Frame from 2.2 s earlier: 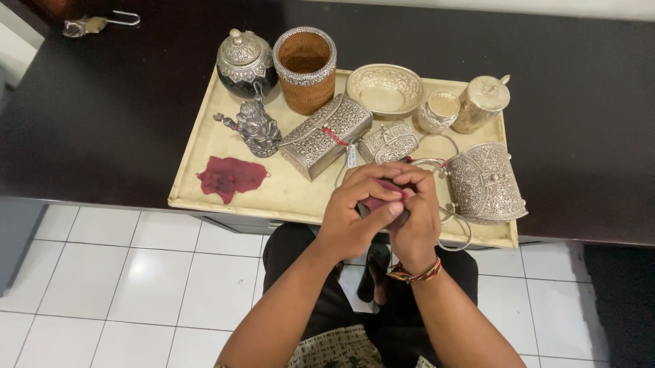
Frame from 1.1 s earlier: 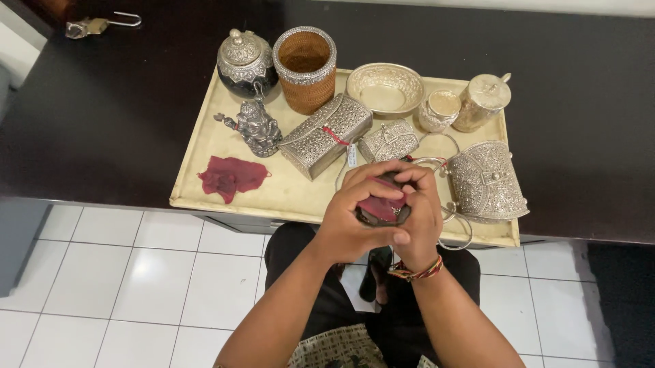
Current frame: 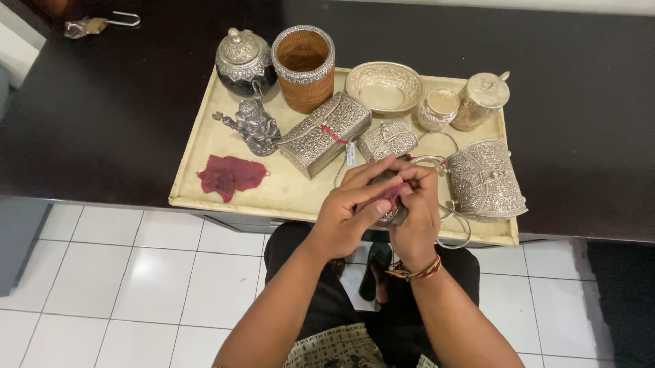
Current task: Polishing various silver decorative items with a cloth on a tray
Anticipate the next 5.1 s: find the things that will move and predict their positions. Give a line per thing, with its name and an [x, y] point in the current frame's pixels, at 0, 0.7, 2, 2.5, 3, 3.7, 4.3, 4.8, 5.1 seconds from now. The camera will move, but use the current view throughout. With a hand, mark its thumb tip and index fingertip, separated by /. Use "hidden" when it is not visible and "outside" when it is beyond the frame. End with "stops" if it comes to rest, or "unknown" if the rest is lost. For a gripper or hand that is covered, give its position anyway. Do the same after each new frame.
dark round box with silver ornament: [387, 204] [378, 208] [343, 199] [381, 190] [341, 191] [330, 202] [322, 201] [320, 202] [327, 200]
small maroon polishing cloth: [383, 195] [362, 193] [265, 196] [322, 227] [322, 227] hidden hidden hidden [366, 192]
left hand: [391, 204]/[399, 177] [384, 201]/[390, 170] [294, 201]/[296, 194] [386, 233]/[353, 162] [352, 213]/[325, 168] [345, 225]/[317, 180] [338, 225]/[308, 180] [334, 226]/[308, 180] [335, 223]/[320, 172]
right hand: [404, 195]/[403, 182] [402, 202]/[406, 185] [327, 218]/[354, 169] [363, 203]/[395, 152] [397, 185]/[393, 164] [362, 209]/[363, 204] [363, 195]/[364, 194] [367, 188]/[374, 182] [369, 190]/[374, 182]

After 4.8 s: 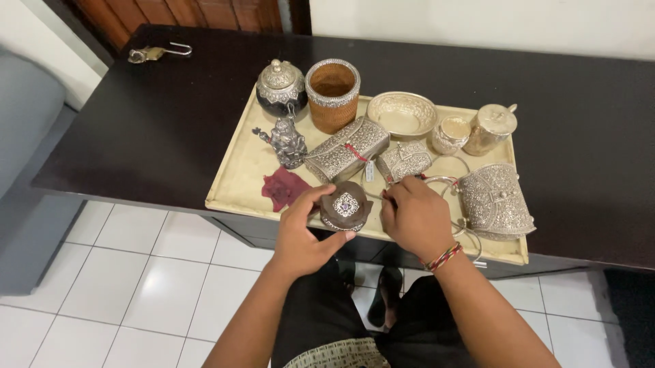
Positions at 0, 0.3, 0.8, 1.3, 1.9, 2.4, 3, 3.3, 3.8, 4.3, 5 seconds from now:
small maroon polishing cloth: hidden [388, 195] [394, 197] [398, 193] [411, 112] [411, 106] [412, 100] [439, 113] [441, 233] [442, 225] [390, 225]
oval embossed silver dish: [401, 116] [401, 116] [401, 116] [401, 116] [401, 116] [393, 112] [395, 117] [414, 110] [396, 204] [401, 222] [398, 235]
left hand: [354, 232]/[334, 190] [355, 230]/[344, 183] [352, 224]/[335, 185] [347, 225]/[331, 185] [350, 220]/[321, 180] [356, 213]/[324, 183] [358, 228]/[311, 182] [325, 241]/[301, 204] [333, 208]/[392, 181] [355, 203]/[403, 188] [353, 209]/[405, 208]
right hand: [384, 202]/[390, 198] [385, 204]/[391, 198] [383, 207]/[387, 194] [389, 199]/[394, 188] [416, 134]/[409, 128] [411, 136]/[411, 136] [417, 112]/[421, 116] [436, 128]/[437, 130] [422, 236]/[423, 236] [430, 244]/[447, 208] [395, 215]/[392, 203]

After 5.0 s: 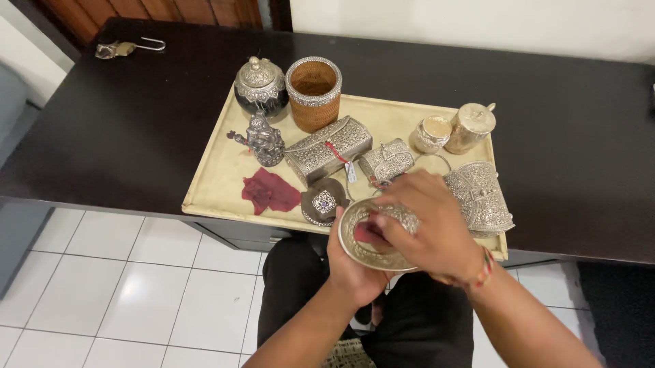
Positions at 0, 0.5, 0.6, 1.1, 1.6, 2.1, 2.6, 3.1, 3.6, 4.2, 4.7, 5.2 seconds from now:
dark round box with silver ornament: [323, 202] [319, 205] [319, 205] [391, 115] [383, 111] [380, 119] [382, 121] stops
small maroon polishing cloth: [369, 233] [375, 248] [376, 250] [367, 240] [367, 238] [369, 239] [369, 238] [363, 226] [358, 216] [345, 212] [347, 219] [349, 224]
oval embossed silver dish: [382, 235] [384, 259] [385, 261] [377, 246] [377, 244] [378, 246] [379, 245] [374, 233] [363, 220] [368, 224] stops
left hand: [336, 209]/[389, 207] [348, 229]/[399, 227] [351, 231]/[399, 230] [334, 219]/[389, 218] [334, 218]/[372, 225] [335, 219]/[373, 226] [335, 218]/[389, 220] [328, 209]/[367, 215] [323, 192]/[367, 198] [314, 205]/[380, 202] [331, 213]/[363, 214] [326, 211]/[372, 215]
right hand: [379, 215]/[375, 203] [325, 225]/[310, 182] [326, 224]/[310, 183] [393, 136]/[378, 93] [388, 123]/[373, 96] [384, 135]/[371, 103] [387, 136]/[372, 106] [389, 120]/[392, 105] [368, 226]/[372, 221] [345, 271]/[337, 229] [335, 273]/[340, 226] [344, 272]/[339, 235]

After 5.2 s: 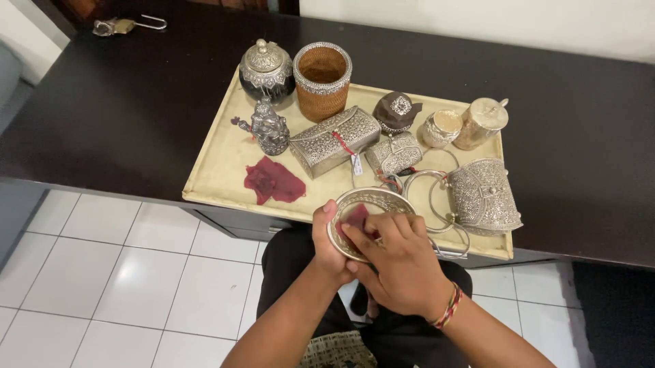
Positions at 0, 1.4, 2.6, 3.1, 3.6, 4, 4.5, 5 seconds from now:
small maroon polishing cloth: [355, 218] [377, 233] [386, 218] [374, 242] [374, 248] [373, 256] [382, 248] [380, 242]
oval embossed silver dish: [372, 223] [376, 228] [380, 223] stops
left hand: [331, 204]/[378, 209] [340, 219]/[384, 192] [354, 219]/[390, 189] [368, 229]/[395, 195] [363, 235]/[395, 196] [357, 225]/[390, 191] [364, 221]/[396, 195] [363, 216]/[395, 192]
right hand: [349, 266]/[344, 228] [365, 269]/[373, 241] [384, 236]/[386, 214] [379, 253]/[370, 259] [375, 271]/[370, 253] [383, 271]/[371, 250] [395, 266]/[380, 248] [384, 264]/[383, 246]

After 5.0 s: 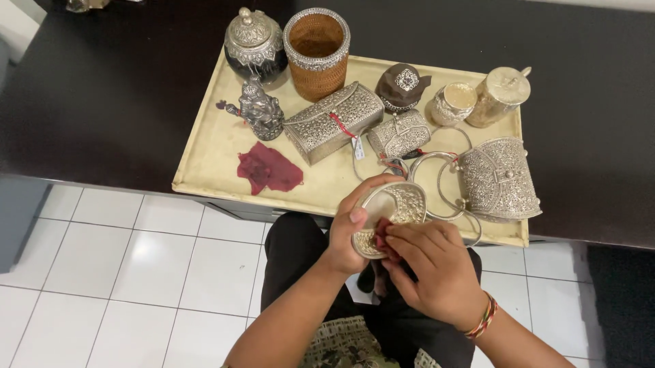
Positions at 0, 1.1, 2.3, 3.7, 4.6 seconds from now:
small maroon polishing cloth: [383, 235] [381, 264] [378, 236] [405, 245] [401, 237]
oval embossed silver dish: [388, 218] [392, 220] [382, 213] [371, 226] [378, 211]
left hand: [363, 212]/[400, 182] [379, 226]/[404, 187] [347, 200]/[386, 177] [329, 208]/[374, 182] [339, 189]/[381, 167]
right hand: [387, 259]/[387, 239] [378, 284]/[373, 252] [398, 260]/[377, 238] [415, 253]/[402, 246] [403, 248]/[398, 238]

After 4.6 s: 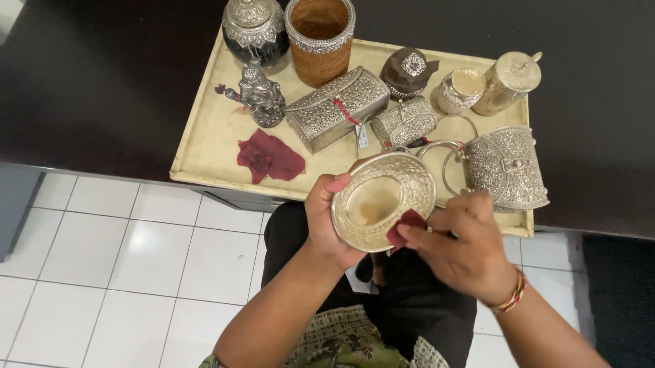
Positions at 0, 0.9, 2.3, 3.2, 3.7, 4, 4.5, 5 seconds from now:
small maroon polishing cloth: [406, 228] [376, 237] [395, 221] [399, 219] [411, 214] [434, 222] [382, 252] [382, 182]
oval embossed silver dish: [383, 201] [367, 195] [364, 185] [361, 185] [358, 188] [363, 187] [381, 193] [394, 238]
left hand: [343, 179]/[386, 156] [334, 213]/[344, 148] [353, 181]/[345, 138] [312, 152]/[352, 135] [306, 161]/[359, 139] [308, 155]/[341, 127] [343, 164]/[365, 139] [378, 191]/[387, 178]
right hand: [408, 240]/[403, 230] [381, 266]/[369, 247] [402, 223]/[400, 213] [409, 219]/[406, 226] [413, 216]/[414, 218] [442, 222]/[439, 227] [381, 263]/[383, 259] [385, 187]/[385, 188]

